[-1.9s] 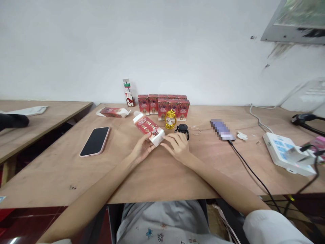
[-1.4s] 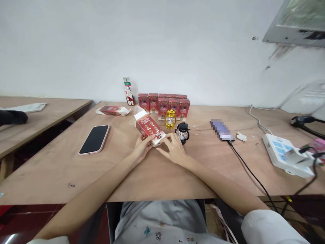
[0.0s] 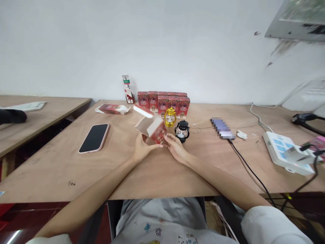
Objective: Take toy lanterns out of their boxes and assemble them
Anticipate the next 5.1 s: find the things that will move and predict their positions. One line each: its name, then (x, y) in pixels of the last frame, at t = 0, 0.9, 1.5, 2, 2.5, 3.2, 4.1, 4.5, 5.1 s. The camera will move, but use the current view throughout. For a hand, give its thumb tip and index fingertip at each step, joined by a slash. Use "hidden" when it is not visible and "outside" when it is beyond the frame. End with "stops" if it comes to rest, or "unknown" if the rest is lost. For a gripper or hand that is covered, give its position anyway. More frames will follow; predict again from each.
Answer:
red cardboard lantern box: (153, 127) (150, 134) (141, 126) (122, 120) (106, 115) (106, 118) stops
black toy lantern: (182, 131) (182, 131) (182, 131) (182, 131) (182, 129) (166, 140) (163, 137) (164, 136) (166, 139)
right hand: (164, 137)/(164, 136) (165, 139)/(165, 140) (158, 145)/(158, 140) (159, 147)/(158, 143) (174, 134)/(174, 124) (177, 134)/(171, 127) (178, 129)/(176, 133) (178, 130)/(176, 132) (175, 131)/(173, 133)

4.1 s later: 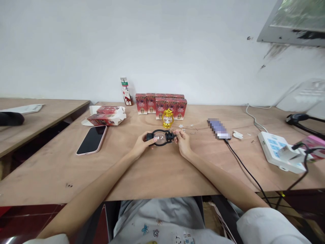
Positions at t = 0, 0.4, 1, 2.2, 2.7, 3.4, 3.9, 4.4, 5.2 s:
black toy lantern: (160, 138) (161, 137) (163, 140) (155, 140) (157, 142) (157, 141) (157, 142) (157, 146) (155, 140)
small white battery cover: hidden hidden hidden (157, 140) (161, 141) (161, 142) (161, 143) (160, 147) hidden
left hand: (158, 138)/(156, 136) (161, 141)/(155, 136) (161, 142)/(158, 137) (157, 144)/(155, 134) (158, 144)/(158, 137) (158, 145)/(158, 138) (158, 145)/(158, 139) (158, 148)/(160, 141) (156, 143)/(156, 135)
right hand: (175, 130)/(173, 134) (175, 131)/(173, 134) (172, 132)/(170, 134) (174, 133)/(173, 132) (164, 142)/(163, 144) (167, 137)/(165, 138) (162, 141)/(161, 142) (160, 144)/(163, 146) unknown

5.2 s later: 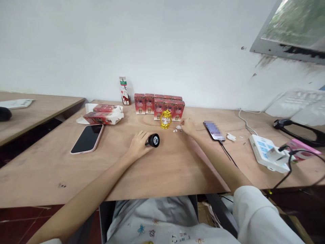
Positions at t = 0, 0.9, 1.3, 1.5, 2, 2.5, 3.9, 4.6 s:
left hand: (154, 143)/(154, 135) (153, 143)/(153, 135) (154, 142)/(154, 135) (154, 142)/(155, 135) (154, 142)/(155, 134) (158, 146)/(159, 137) (159, 148)/(160, 140) (160, 148)/(160, 140)

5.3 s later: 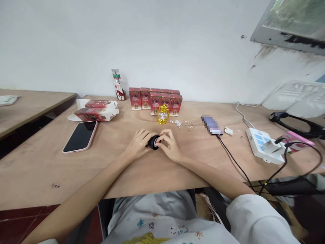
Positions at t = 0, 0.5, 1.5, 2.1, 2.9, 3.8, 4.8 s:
black toy lantern: (153, 142) (156, 142) (166, 127) (174, 122) (160, 118) (156, 113) (156, 113)
left hand: (157, 144)/(157, 136) (156, 144)/(157, 137) (160, 131)/(162, 124) (173, 124)/(173, 124) (165, 133)/(172, 130) (158, 136)/(160, 129) (168, 134)/(166, 125)
right hand: (156, 143)/(157, 143) (157, 143)/(157, 143) (164, 134)/(164, 133) (172, 128)/(173, 128) (186, 121)/(184, 118) (180, 123)/(183, 118) (159, 101)/(156, 94)

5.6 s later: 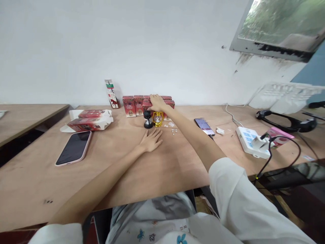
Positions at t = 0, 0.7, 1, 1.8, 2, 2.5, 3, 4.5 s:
red cardboard lantern box: (148, 106) (173, 95) (158, 124) (147, 138) (147, 137) (150, 137) (133, 127) (135, 133)
red toy lantern: hidden hidden hidden hidden hidden hidden (174, 126) (176, 132)
left hand: (162, 141)/(163, 132) (71, 197)/(76, 210) (135, 149)/(140, 138) (143, 142)/(141, 132) (141, 141)/(140, 130) (145, 144)/(147, 131) (134, 135)/(126, 122) (143, 135)/(145, 134)
right hand: (148, 109)/(149, 99) (176, 109)/(188, 96) (166, 129)/(168, 127) (165, 136)/(160, 137) (162, 137)/(164, 145) (160, 137)/(161, 140) (186, 118)/(185, 121) (153, 146)/(155, 145)

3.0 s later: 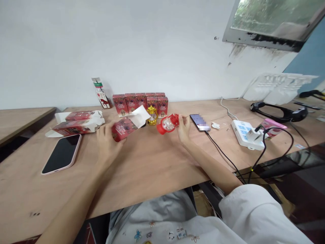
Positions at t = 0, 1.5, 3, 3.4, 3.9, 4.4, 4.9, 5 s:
red cardboard lantern box: (123, 128) (125, 135) (103, 121) (94, 122) (70, 117) (74, 115) stops
red toy lantern: (168, 124) (171, 130) stops
left hand: (126, 136)/(117, 123) (135, 135)/(138, 134) (113, 128)/(109, 124) (96, 126)/(101, 122) (83, 123)/(79, 122) unknown
right hand: (180, 115)/(179, 117) (148, 146)/(150, 144) (148, 158)/(142, 153) (146, 160)/(142, 160) (145, 162)/(143, 162) (145, 160)/(141, 159) (146, 160)/(148, 155) (146, 163)/(149, 157)

